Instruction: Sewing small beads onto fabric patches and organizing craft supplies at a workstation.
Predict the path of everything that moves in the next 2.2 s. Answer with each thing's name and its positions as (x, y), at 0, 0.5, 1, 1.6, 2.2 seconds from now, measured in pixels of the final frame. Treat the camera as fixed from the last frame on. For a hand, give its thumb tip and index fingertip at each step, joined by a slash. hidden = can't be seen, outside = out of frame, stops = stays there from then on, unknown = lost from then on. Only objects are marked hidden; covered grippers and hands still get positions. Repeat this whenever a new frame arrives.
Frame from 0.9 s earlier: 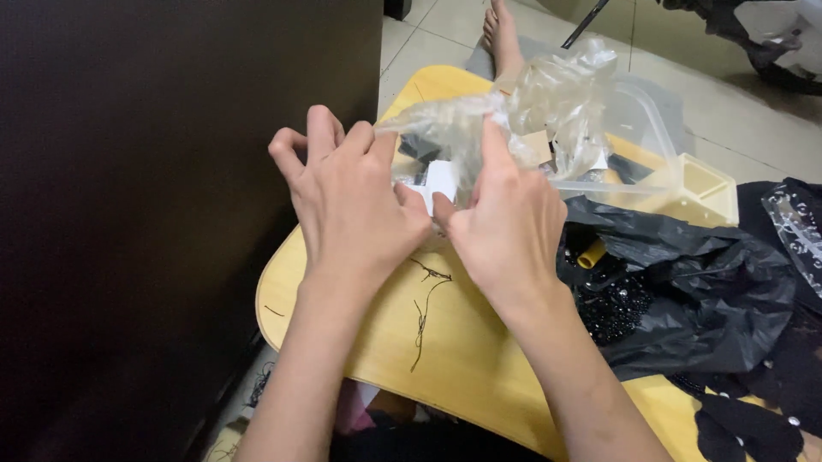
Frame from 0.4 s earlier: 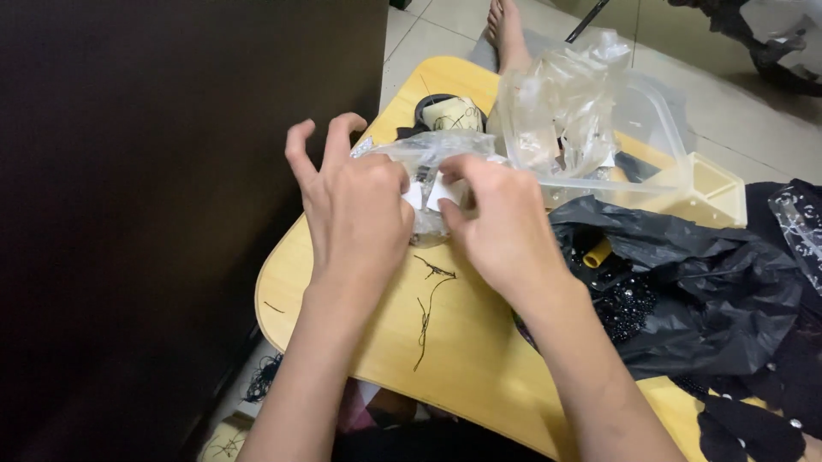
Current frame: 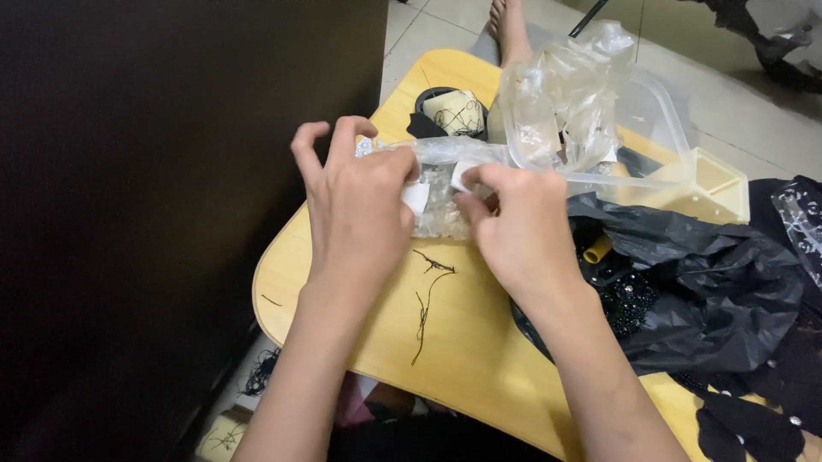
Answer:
small clear plastic bag of beads: (437, 190) (449, 187) (451, 191) (481, 158) (420, 177)
small white and brown cardboard piece: (464, 176) (485, 177) (484, 177) (567, 132) (583, 101)
large crumpled clear plastic bag: (565, 99) (565, 99) (565, 99) (565, 99) (597, 56)
left hand: (376, 203)/(400, 189) (437, 208)/(433, 200) (418, 243)/(435, 259) (487, 158)/(478, 163) (573, 128)/(556, 82)
right hand: (461, 199)/(461, 186) (489, 173)/(487, 179) (504, 170)/(496, 175) (516, 179)/(502, 173) (629, 136)/(642, 92)

